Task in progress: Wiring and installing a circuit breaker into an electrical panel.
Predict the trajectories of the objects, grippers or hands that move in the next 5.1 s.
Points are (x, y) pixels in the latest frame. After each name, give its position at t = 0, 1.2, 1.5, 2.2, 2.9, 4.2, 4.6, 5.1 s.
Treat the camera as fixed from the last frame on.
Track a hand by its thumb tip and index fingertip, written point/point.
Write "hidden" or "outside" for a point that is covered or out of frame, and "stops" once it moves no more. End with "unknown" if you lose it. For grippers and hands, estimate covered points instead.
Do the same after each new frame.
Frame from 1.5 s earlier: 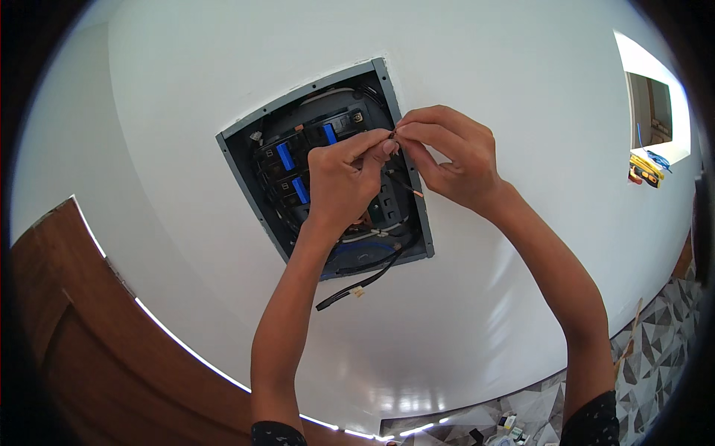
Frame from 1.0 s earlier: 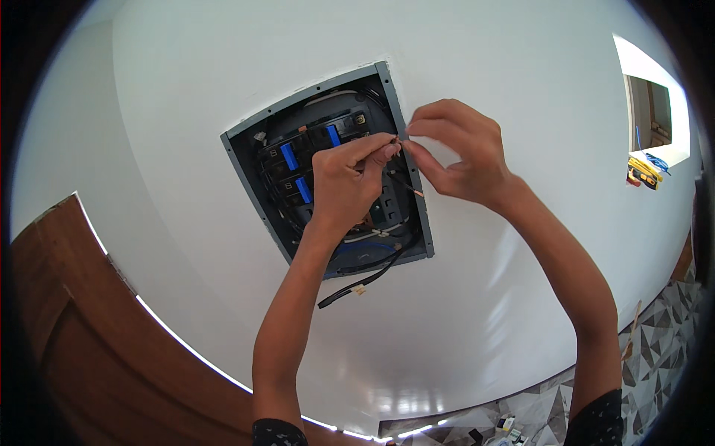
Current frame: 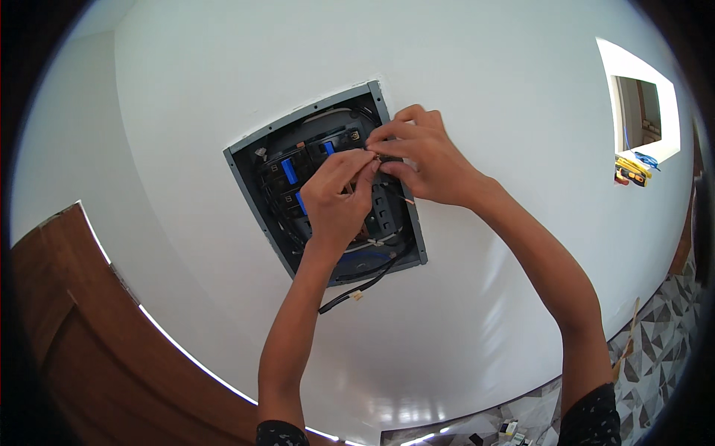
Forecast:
black wire with stripped copper end: (379, 158) (383, 140) (382, 140) (388, 143) (382, 135) (385, 138) (377, 125) (390, 154)
left hand: (374, 162)/(371, 152) (392, 161)/(388, 156) (390, 160)/(384, 151) (392, 158)/(391, 149) (395, 165)/(390, 154) (391, 176)/(390, 164) (395, 172)/(392, 163) (388, 159)/(385, 153)
right hand: (390, 162)/(377, 149) (386, 137)/(377, 126) (382, 138)/(371, 124) (389, 136)/(374, 120) (395, 140)/(385, 139) (393, 132)/(384, 128) (388, 123)/(382, 117) (396, 154)/(390, 151)

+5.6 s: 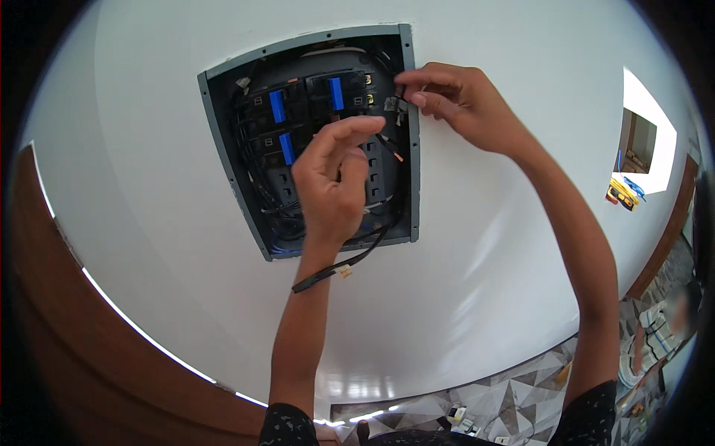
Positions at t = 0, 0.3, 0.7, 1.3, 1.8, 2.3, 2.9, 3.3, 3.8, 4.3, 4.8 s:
black wire with stripped copper end: (401, 94) (396, 92) (377, 67) (391, 102) (384, 111) (391, 118) (391, 87) (383, 84) (395, 75) (387, 75) (388, 78)
left hand: (369, 138)/(369, 117) (362, 81)/(365, 64) (364, 63)/(356, 64) (379, 91)/(366, 89) (401, 99)/(376, 119) (404, 122)/(371, 127) (385, 123)/(382, 123) (393, 123)/(391, 118) (392, 140)/(393, 123) (398, 159)/(391, 135) (397, 117)/(400, 111)
right hand: (412, 99)/(403, 95) (408, 98)/(406, 86) (387, 79)/(386, 70) (402, 119)/(407, 106) (392, 119)/(390, 113) (393, 118)/(391, 114) (406, 88)/(402, 80) (394, 82)/(388, 76) (403, 73)/(398, 64) (394, 78)/(389, 67) (398, 78)/(391, 67)

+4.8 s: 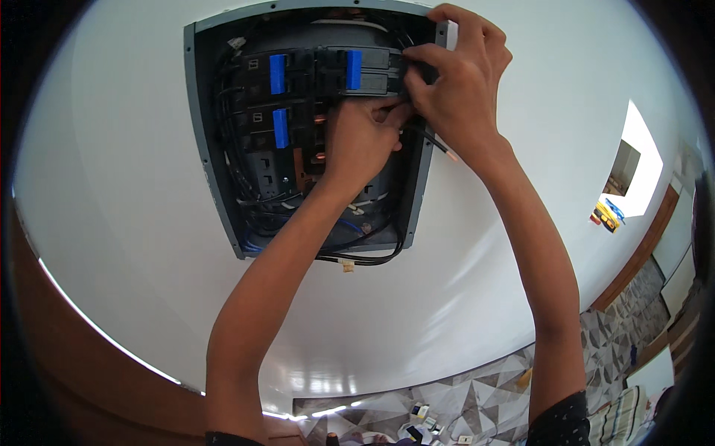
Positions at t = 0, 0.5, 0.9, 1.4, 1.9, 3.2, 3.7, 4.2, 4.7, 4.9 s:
black wire with stripped copper end: (407, 67) (409, 66) (412, 71) (405, 65) (410, 65) (420, 113) (418, 110) (415, 105) (416, 97) (417, 97)
left hand: (407, 111)/(410, 106) (405, 116)/(408, 109) (406, 118)/(407, 110) (399, 117)/(400, 116) (402, 120)/(399, 115) (408, 125)/(409, 113) (418, 142)/(418, 130) (411, 124)/(404, 109) (419, 133)/(410, 108) (416, 110)/(414, 99)
right hand: (420, 69)/(416, 55) (425, 69)/(422, 58) (428, 73)/(424, 61) (421, 70)/(426, 64) (429, 69)/(426, 57) (442, 113)/(440, 114) (422, 120)/(425, 120) (425, 96)/(412, 96) (425, 94)/(435, 100) (429, 95)/(436, 103)

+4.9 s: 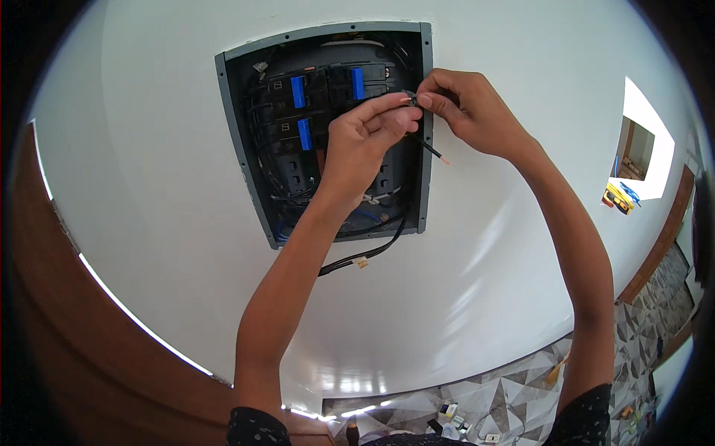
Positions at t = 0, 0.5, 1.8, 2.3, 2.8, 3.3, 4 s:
black wire with stripped copper end: (413, 100) (413, 103) (406, 102) (416, 100) (402, 89) (405, 86) (406, 81)
left hand: (411, 112)/(411, 102) (406, 97)/(412, 105) (412, 106)/(405, 107) (416, 107)/(411, 110) (411, 101)/(406, 112) (406, 100)/(404, 112) (409, 99)/(405, 119)
right hand: (423, 97)/(431, 104) (423, 96)/(430, 101) (416, 104)/(422, 103) (429, 100)/(427, 98) (410, 91)/(413, 88) (405, 94)/(415, 91) (414, 82)/(408, 68)

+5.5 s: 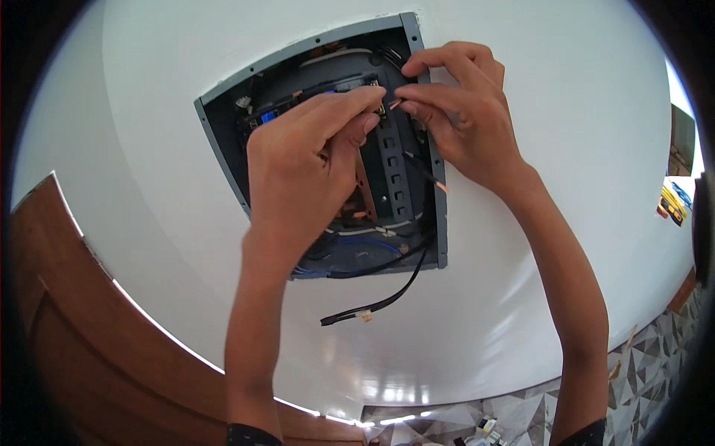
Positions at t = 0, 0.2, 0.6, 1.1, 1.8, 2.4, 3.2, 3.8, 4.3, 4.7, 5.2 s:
black wire with stripped copper end: (399, 103) (395, 102) (394, 103) (390, 105) (393, 107) (389, 103) (405, 85) (413, 100) (414, 93) (412, 88) (421, 102)
left hand: (365, 116)/(376, 89) (360, 100)/(380, 83) (349, 101)/(385, 94) (360, 100)/(377, 90) (373, 108)/(368, 98) (383, 171)/(393, 154) (416, 142)/(417, 147) (423, 129)/(420, 117) (421, 129)/(418, 112) (425, 131)/(416, 103) (427, 135)/(428, 113)
right hand: (415, 104)/(408, 97) (413, 104)/(408, 99) (414, 104)/(410, 99) (413, 106)/(413, 101) (414, 113)/(415, 104) (410, 109)/(410, 102) (409, 84)/(403, 79) (409, 99)/(411, 93) (426, 98)/(410, 88) (422, 86)/(409, 79) (435, 101)/(424, 97)

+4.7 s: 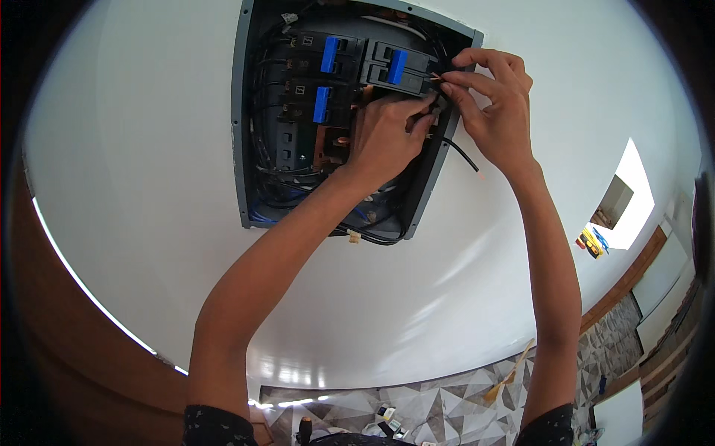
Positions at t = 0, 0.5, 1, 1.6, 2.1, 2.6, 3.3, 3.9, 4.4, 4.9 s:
black wire with stripped copper end: (440, 83) (447, 97) (447, 111) (423, 104) (421, 103) (423, 104) (440, 86) (432, 69) (427, 72) (429, 83)
left hand: (429, 120)/(432, 95) (436, 124)/(444, 107) (452, 92)/(443, 98) (421, 106)/(412, 106) (435, 105)/(406, 100) (433, 101)/(412, 94) (408, 124)/(414, 116) (424, 108)/(423, 109) (416, 112)/(414, 116) (415, 113)/(413, 122)
right hand: (453, 86)/(448, 76) (460, 102)/(458, 96) (434, 121)/(445, 108) (421, 120)/(432, 112) (418, 114)/(424, 115) (418, 111)/(423, 113) (452, 95)/(454, 92) (444, 79)/(446, 75) (447, 79)/(443, 72) (454, 89)/(447, 81)

